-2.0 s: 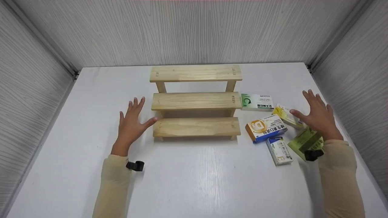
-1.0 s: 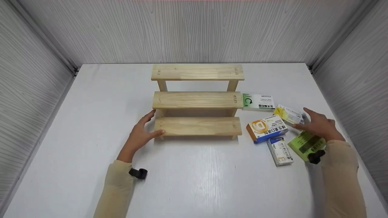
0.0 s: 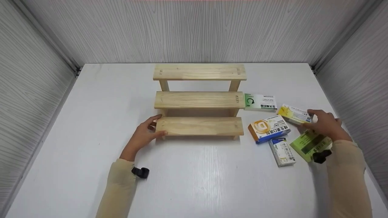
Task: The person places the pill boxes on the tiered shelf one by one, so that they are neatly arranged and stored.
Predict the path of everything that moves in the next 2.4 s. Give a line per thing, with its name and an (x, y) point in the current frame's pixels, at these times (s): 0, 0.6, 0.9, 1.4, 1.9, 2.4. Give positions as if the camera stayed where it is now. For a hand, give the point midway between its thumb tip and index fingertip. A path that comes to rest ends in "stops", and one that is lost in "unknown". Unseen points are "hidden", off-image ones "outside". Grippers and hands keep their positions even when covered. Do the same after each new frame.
yellow and white pill box: (295, 115) (302, 96) (293, 86) (274, 73) (241, 67) (211, 73)
right hand: (301, 115) (308, 98) (300, 89) (282, 75) (249, 69) (220, 73)

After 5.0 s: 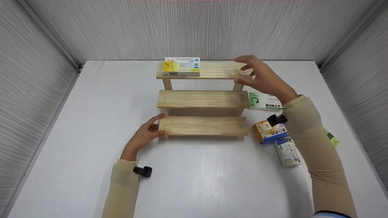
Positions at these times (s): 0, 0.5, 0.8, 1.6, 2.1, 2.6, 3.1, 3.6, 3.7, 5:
orange, white and blue vitamin D box: (273, 130) (273, 130) (273, 130) (275, 129) (273, 128) (273, 127) (287, 122) (299, 100) (296, 97) (237, 66)
right hand: (231, 68) (267, 89) (278, 105) (284, 124) (283, 124) (283, 125) (298, 121) (311, 101) (309, 98) (250, 66)

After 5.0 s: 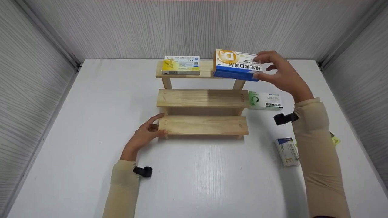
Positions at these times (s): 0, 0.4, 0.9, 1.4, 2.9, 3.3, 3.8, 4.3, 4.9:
orange, white and blue vitamin D box: (237, 65) (227, 64) stops
white and green pill box with circular arrow: (266, 101) (266, 101) (266, 101) (266, 101) (266, 101) (266, 101) (266, 100) (267, 101) (278, 93)
right hand: (250, 65) (238, 62) (236, 61) (245, 58) (271, 85) (269, 92) (270, 97) (272, 99) (284, 93)

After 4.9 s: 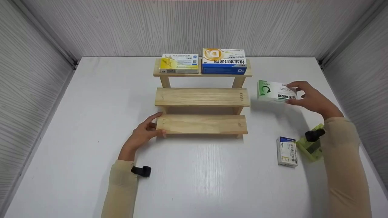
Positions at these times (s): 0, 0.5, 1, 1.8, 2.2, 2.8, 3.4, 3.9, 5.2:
white and green pill box with circular arrow: (277, 91) (283, 88) (269, 93) (213, 98) (197, 97) (182, 93) stops
right hand: (283, 92) (291, 89) (276, 92) (221, 97) (204, 96) (188, 92) (187, 94) (199, 92) (274, 120)

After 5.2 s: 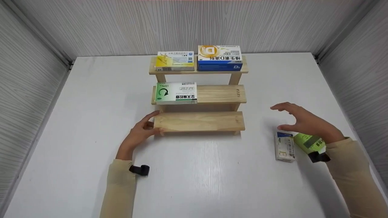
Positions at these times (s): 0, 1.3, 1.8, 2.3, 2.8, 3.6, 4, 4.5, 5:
small white and blue vitamin E box: (285, 147) (282, 148) (280, 146) (278, 143) (277, 124) (253, 98) (239, 91) (225, 91) (221, 91)
right hand: (271, 116) (279, 138) (280, 138) (280, 137) (277, 122) (256, 96) (242, 88) (227, 88) (222, 89)

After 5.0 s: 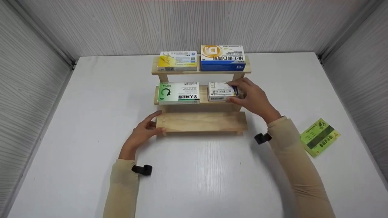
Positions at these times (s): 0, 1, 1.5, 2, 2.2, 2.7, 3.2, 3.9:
lime green pill box with dark stripe: (319, 137) (319, 137) (319, 137) (323, 144) (323, 144) (321, 144) (313, 140) (298, 131)
right hand: (225, 89) (307, 100) (324, 116) (323, 127) (322, 128) (320, 131) (314, 129) (300, 123)

